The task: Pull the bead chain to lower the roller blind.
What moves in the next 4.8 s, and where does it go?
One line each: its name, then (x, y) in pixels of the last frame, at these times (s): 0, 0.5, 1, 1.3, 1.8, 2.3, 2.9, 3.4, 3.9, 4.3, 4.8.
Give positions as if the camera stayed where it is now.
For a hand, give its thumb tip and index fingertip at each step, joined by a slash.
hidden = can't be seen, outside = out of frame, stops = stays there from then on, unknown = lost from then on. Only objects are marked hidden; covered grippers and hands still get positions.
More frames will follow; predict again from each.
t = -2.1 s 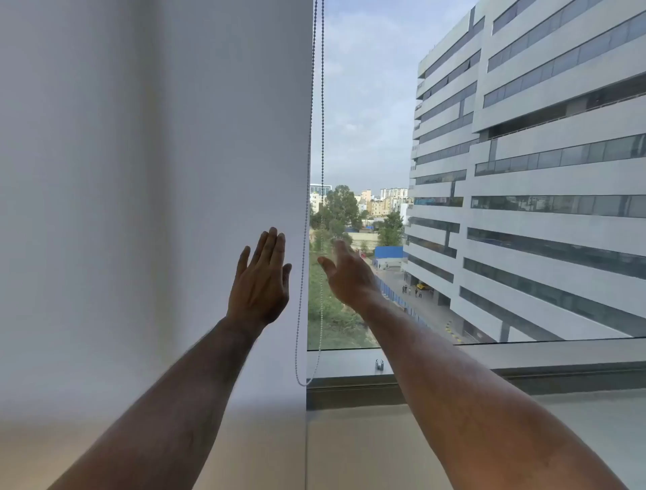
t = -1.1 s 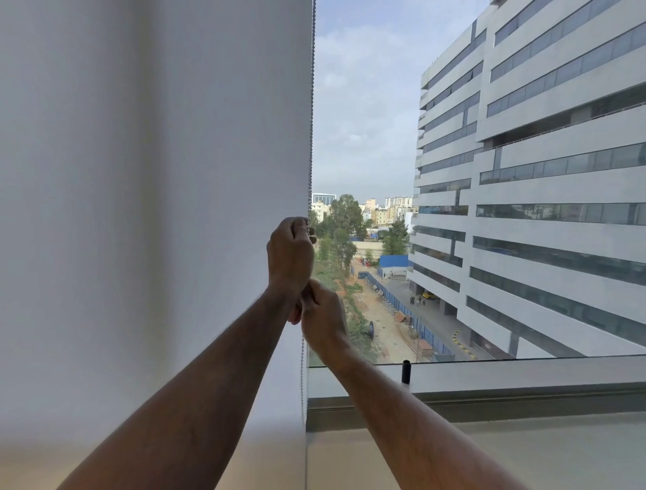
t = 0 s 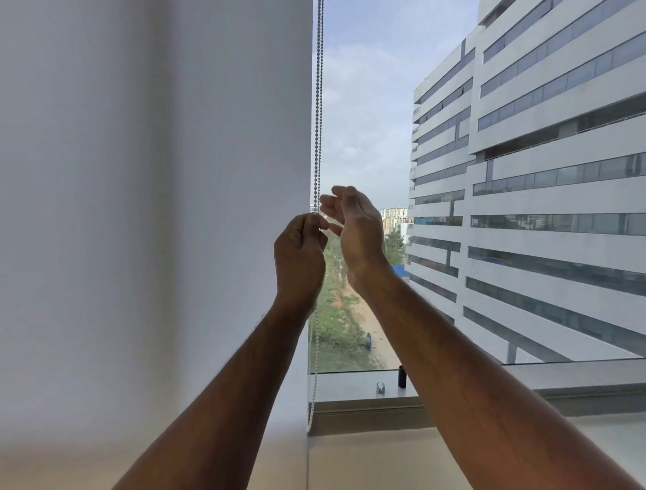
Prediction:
white bead chain: (317, 207) (319, 216) (325, 218) (338, 196) (323, 216) (320, 213) (326, 218) (329, 226) (336, 211) (327, 223) (317, 238)
white roller blind: (156, 232) (138, 228) (134, 231) (139, 225) (153, 221) (150, 222) (134, 232) (126, 234) (132, 225) (141, 221) (143, 218)
left hand: (310, 228)/(328, 233) (311, 275)/(331, 285) (311, 269)/(336, 276) (298, 187)/(321, 186) (316, 134)/(336, 134) (313, 171)/(336, 175) (318, 240)/(340, 255) (323, 272)/(347, 286) (294, 218)/(313, 214) (305, 147)/(326, 146) (311, 170)/(330, 171)
right hand: (346, 193)/(330, 191) (322, 154)/(302, 157) (333, 169)/(313, 171) (339, 204)/(318, 214) (324, 282)/(306, 294) (333, 284)/(299, 297) (334, 134)/(310, 142) (331, 150)/(315, 149) (332, 224)/(316, 234) (326, 272)/(310, 288) (313, 300)/(293, 312)

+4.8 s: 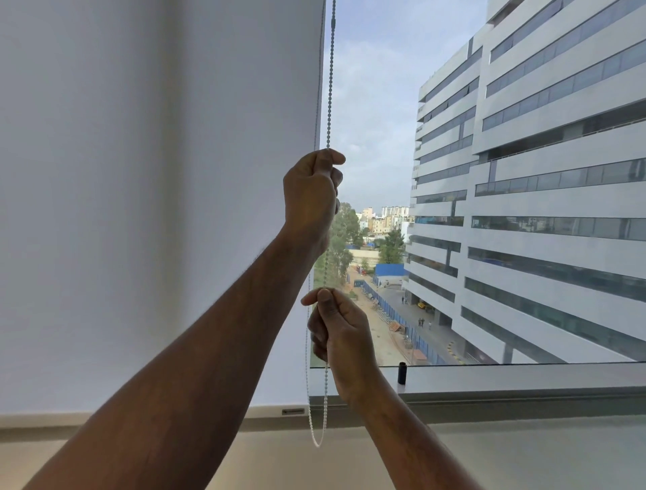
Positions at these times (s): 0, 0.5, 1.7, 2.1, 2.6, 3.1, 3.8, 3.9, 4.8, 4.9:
white bead chain: (327, 232) (326, 213) (340, 229) (335, 220) (332, 223) (327, 218) (334, 217) (334, 217) (341, 211) (342, 217)
white roller blind: (156, 207) (153, 198) (153, 192) (162, 181) (175, 171) (165, 159) (151, 151) (149, 149) (156, 138) (160, 134)
left hand: (323, 164)/(343, 166) (320, 223)/(341, 236) (312, 271)/(338, 277) (301, 181)/(325, 184) (325, 150)/(345, 146) (321, 183)/(343, 182) (327, 248)/(348, 257) (327, 255)/(347, 264) (301, 225)/(326, 226) (300, 199)/(326, 198)
right hand: (323, 293)/(302, 306) (359, 190)/(333, 197) (342, 193)/(324, 200) (334, 238)/(313, 250) (331, 286)/(312, 301) (350, 258)/(322, 269) (341, 138)/(320, 144) (337, 141)/(317, 145) (342, 223)/(324, 234) (343, 234)/(325, 248)

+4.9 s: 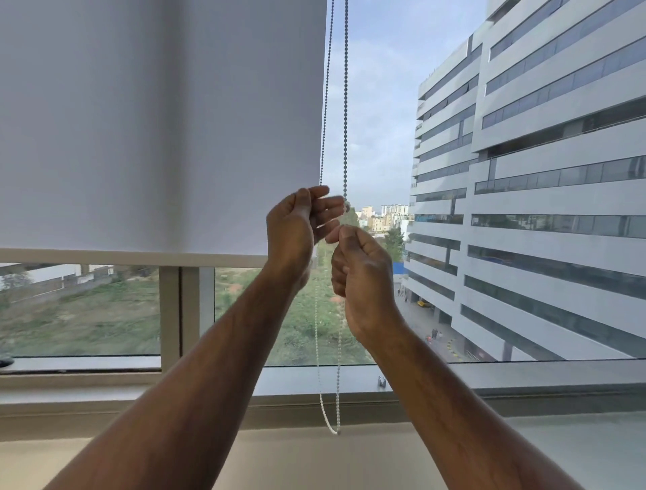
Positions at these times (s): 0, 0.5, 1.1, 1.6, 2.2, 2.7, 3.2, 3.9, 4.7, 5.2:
white bead chain: (344, 214) (336, 225) (334, 223) (334, 213) (336, 223) (347, 217) (331, 219) (325, 225) (335, 208) (337, 224)
white roller blind: (160, 131) (164, 125) (156, 111) (144, 102) (138, 103) (150, 97) (156, 78) (156, 68) (140, 46) (132, 49)
left hand: (301, 196)/(327, 195) (325, 139)/(349, 143) (326, 188)/(345, 194) (328, 242)/(346, 257) (324, 266)/(343, 280) (308, 249)/(332, 251) (319, 156)/(336, 157) (323, 173)/(343, 176) (331, 239)/(347, 252) (327, 261)/(345, 274)
right hand: (344, 231)/(327, 245) (336, 269)/(318, 280) (353, 256)/(324, 265) (346, 136)/(325, 139) (341, 149)/(324, 145) (349, 185)/(334, 190) (331, 262)/(315, 275) (326, 289)/(302, 305) (346, 138)/(320, 148) (341, 145)/(324, 147)

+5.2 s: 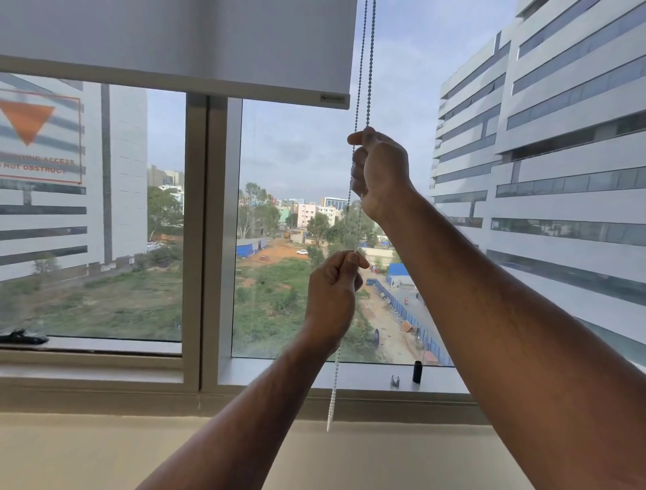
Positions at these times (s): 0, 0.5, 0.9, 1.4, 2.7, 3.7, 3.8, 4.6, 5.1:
white bead chain: (360, 220) (367, 211) (369, 209) (351, 225) (350, 220) (354, 206) (354, 211) (352, 222) (351, 210)
white roller blind: (177, 46) (180, 37) (196, 25) (205, 17) hidden hidden hidden hidden hidden
left hand: (350, 256)/(367, 269) (335, 273)/(359, 266) (339, 188)/(357, 183) (351, 155)/(372, 154) (343, 254)/(359, 264) (332, 181)/(356, 184) (334, 160)/(358, 162) (354, 174)/(372, 179) (347, 237)/(362, 246)
right hand: (368, 142)/(351, 143) (373, 184)/(355, 192) (367, 227)/(349, 239) (350, 273)/(333, 286) (361, 130)/(342, 134) (349, 232)/(337, 241) (349, 244)/(336, 252) (358, 258)/(323, 277) (376, 145)/(354, 155)

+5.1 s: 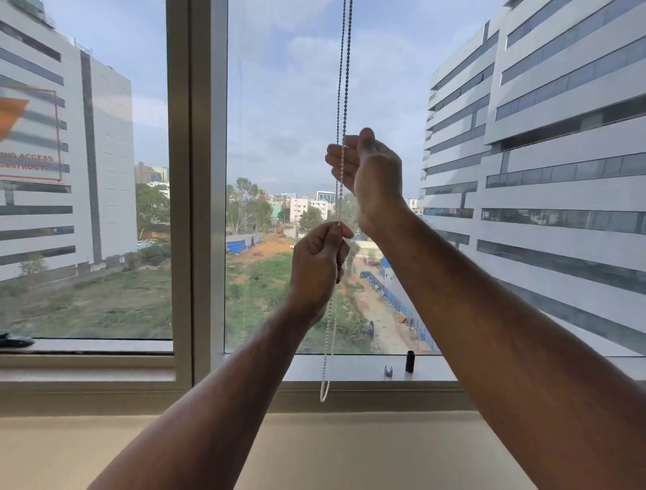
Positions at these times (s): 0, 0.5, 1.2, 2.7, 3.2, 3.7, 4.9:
white bead chain: (339, 202) (345, 215) (352, 200) (327, 193) (323, 220) (323, 239) (337, 260)
left hand: (335, 229)/(350, 238) (336, 247)/(351, 257) (332, 222)/(350, 217) (326, 195)/(342, 201) (321, 204)/(337, 210) (309, 220)/(323, 214) (381, 330)/(378, 320)
right hand: (362, 135)/(341, 146) (351, 133)/(331, 142) (352, 218)/(334, 225) (361, 239)/(334, 254) (317, 295)/(299, 305) (316, 318)/(301, 324) (376, 363)/(366, 362)

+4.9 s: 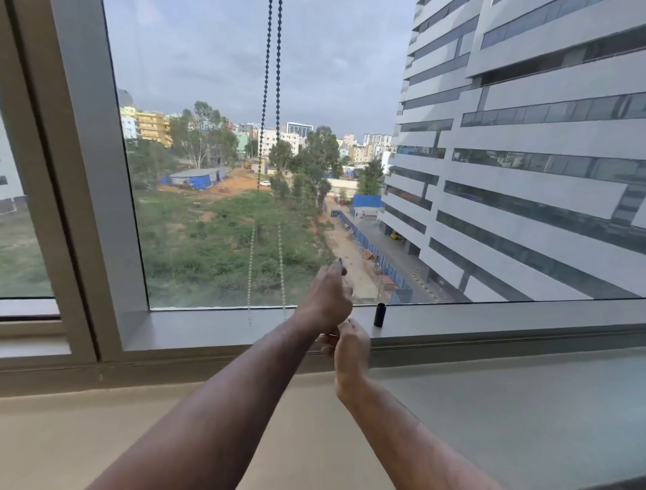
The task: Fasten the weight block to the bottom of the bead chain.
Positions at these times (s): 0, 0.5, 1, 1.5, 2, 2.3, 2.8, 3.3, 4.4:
white bead chain: (278, 172) (278, 172) (278, 172) (294, 221) (261, 249) (271, 256) (281, 256) (292, 259) (291, 267)
black cylindrical weight block: (380, 315) (381, 310) (374, 314) (293, 324) (279, 388) (288, 393) (301, 409) (303, 421) (323, 401)
small clear chain clip: hidden (353, 326) (304, 350) (249, 378) (236, 376) (259, 386) (277, 389) (294, 378) (296, 385)
left hand: (349, 286)/(345, 272) (356, 329)/(352, 310) (337, 341)/(350, 335) (257, 375)/(253, 366) (235, 383)/(239, 363) (251, 390)/(261, 378) (269, 387)/(280, 384) (285, 378)/(296, 377) (294, 382)/(308, 373)
right hand: (340, 327)/(328, 326) (375, 316)/(393, 305) (369, 317)/(369, 315) (272, 334)/(261, 314) (258, 387)/(261, 393) (269, 391)/(272, 398) (279, 406)/(281, 406) (283, 413)/(282, 413) (310, 411)/(311, 381)

